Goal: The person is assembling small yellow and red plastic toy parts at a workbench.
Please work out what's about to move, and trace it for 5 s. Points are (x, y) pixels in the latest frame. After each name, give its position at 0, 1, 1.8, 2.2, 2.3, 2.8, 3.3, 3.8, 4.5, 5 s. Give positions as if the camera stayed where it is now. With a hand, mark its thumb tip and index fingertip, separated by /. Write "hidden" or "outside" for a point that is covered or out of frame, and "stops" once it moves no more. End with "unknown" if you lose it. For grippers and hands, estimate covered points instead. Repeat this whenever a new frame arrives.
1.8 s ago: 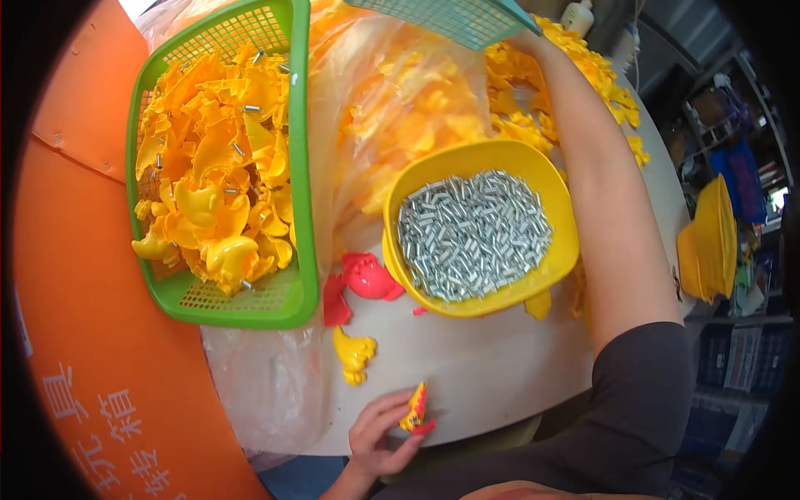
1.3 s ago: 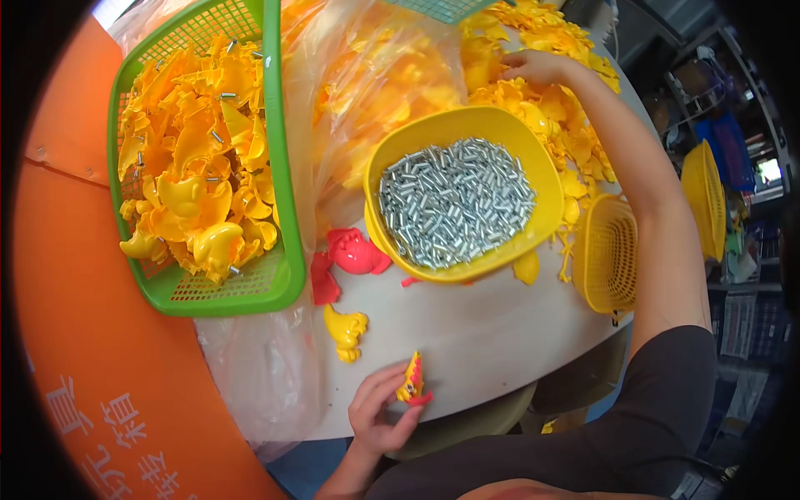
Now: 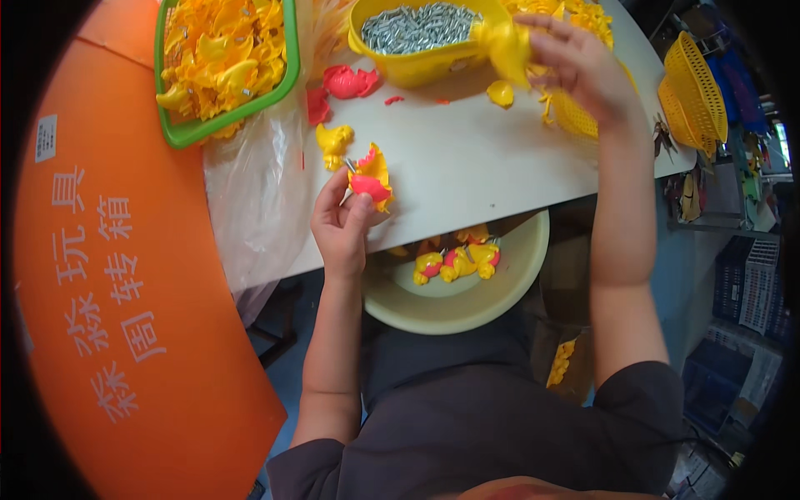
yellow and red toy dinosaur half with metal pin: (371, 180) (397, 206) (416, 207) (422, 216) (426, 216) (443, 227) (448, 231) stops
yellow toy dinosaur shell half: (506, 47) (468, 161) (442, 188) (457, 198) (450, 204) (463, 226) (466, 225) (468, 229) stops
left hand: (368, 195)/(349, 164) (401, 234)/(376, 194) (424, 229)/(402, 190) (436, 241)/(416, 199) (439, 246)/(421, 204) (448, 260)/(431, 216) (452, 266)/(435, 222) (457, 270)/(445, 227) stops
right hand: (530, 39)/(513, 32) (466, 155)/(487, 137) (444, 195)/(443, 172) (471, 199)/(443, 177) (467, 212)/(445, 183) (466, 250)/(442, 194) (468, 256)/(443, 202) (472, 266)/(446, 205) stops

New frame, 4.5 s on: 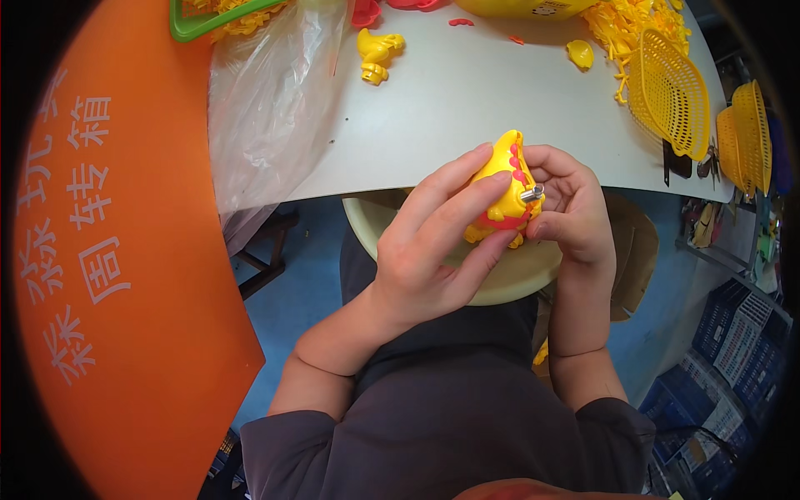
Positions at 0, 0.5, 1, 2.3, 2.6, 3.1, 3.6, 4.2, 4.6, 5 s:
yellow and red toy dinosaur half with metal pin: (506, 184) (508, 187) (509, 188) (494, 169) (514, 171) (500, 159) (496, 168) (482, 157) (479, 165) (481, 159)
yellow toy dinosaur shell half: (530, 185) (530, 187) (531, 188) hidden hidden (503, 143) (497, 149) (487, 144) stops
left hand: (501, 228)/(505, 174) (503, 236)/(511, 177) (505, 235)/(509, 181) (482, 204)/(499, 155) (472, 176)/(472, 116) (484, 165)/(491, 141) (489, 172)/(489, 115) (481, 169)/(484, 133) stops
right hand: (528, 234)/(504, 151) (534, 235)/(500, 153) (527, 238)/(504, 153) (489, 215)/(482, 139) (494, 191)/(494, 130) (494, 175)/(487, 128) (503, 179)/(509, 131) (499, 170)/(489, 130) stops

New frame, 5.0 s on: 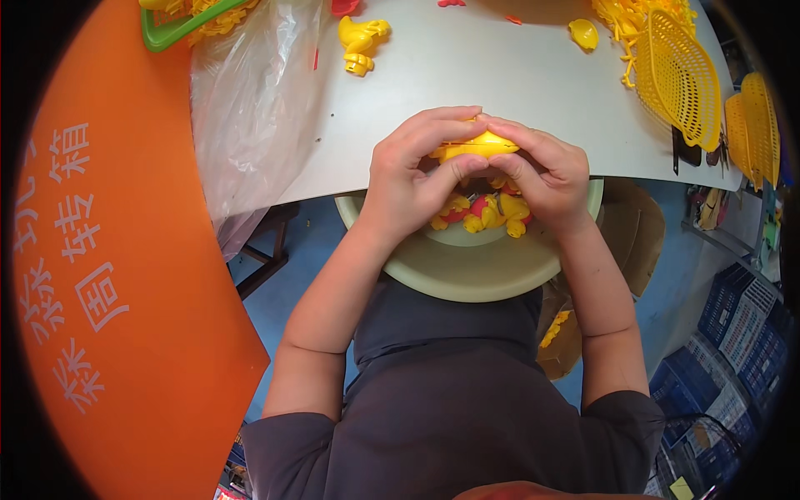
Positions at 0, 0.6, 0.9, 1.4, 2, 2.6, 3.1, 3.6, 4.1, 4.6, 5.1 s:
yellow and red toy dinosaur half with metal pin: (479, 150) (475, 150) (478, 150) (475, 151) (485, 157) (486, 147) (467, 147) (471, 138) (476, 124) (454, 128) (459, 134)
yellow toy dinosaur shell half: (484, 137) (485, 130) (488, 134) (478, 132) (487, 138) (497, 130) (477, 125) (479, 115) (487, 103) (475, 123) (476, 134)
left hand: (475, 161)/(476, 125) (483, 161)/(482, 117) (486, 163)/(485, 119) (485, 161)/(475, 112) (468, 167)/(467, 126) (478, 163)/(474, 118) (475, 179)/(467, 114) (481, 172)/(464, 107) (481, 149)/(447, 83) (460, 153)/(433, 80) (465, 177)/(462, 84)
right hand: (498, 156)/(488, 125) (496, 155)/(487, 120) (496, 155)/(488, 122) (505, 155)/(497, 124) (488, 172)/(478, 114) (499, 171)/(480, 112) (488, 168)/(473, 111) (490, 162)/(484, 111) (504, 146)/(502, 92) (491, 168)/(481, 112) (489, 168)/(470, 114)

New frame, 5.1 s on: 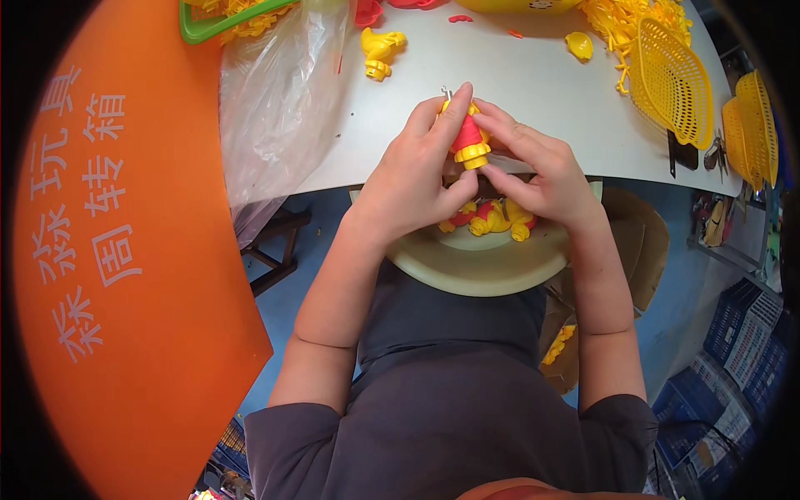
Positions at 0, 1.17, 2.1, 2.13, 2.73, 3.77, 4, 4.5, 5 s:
yellow and red toy dinosaur half with metal pin: (466, 134) (470, 124) (463, 119) (462, 119) (460, 144) (446, 136) (448, 137) (451, 136) (456, 139)
yellow toy dinosaur shell half: (481, 134) (486, 126) (484, 120) (484, 123) (509, 74) stops
left hand: (471, 174)/(469, 89) (474, 157)/(473, 83) (461, 144)/(454, 81) (461, 144)/(454, 81) (427, 147)/(457, 111) (414, 102)/(438, 119) (415, 104)/(441, 122) (422, 106)/(444, 120) (454, 130)/(445, 123)
right hand: (493, 166)/(475, 115) (490, 158)/(479, 109) (495, 143)/(487, 110) (498, 139)/(489, 113) (494, 137)/(463, 113) (467, 125)/(478, 121) (466, 126)/(481, 125) (465, 127)/(484, 129) (478, 130)/(478, 120)

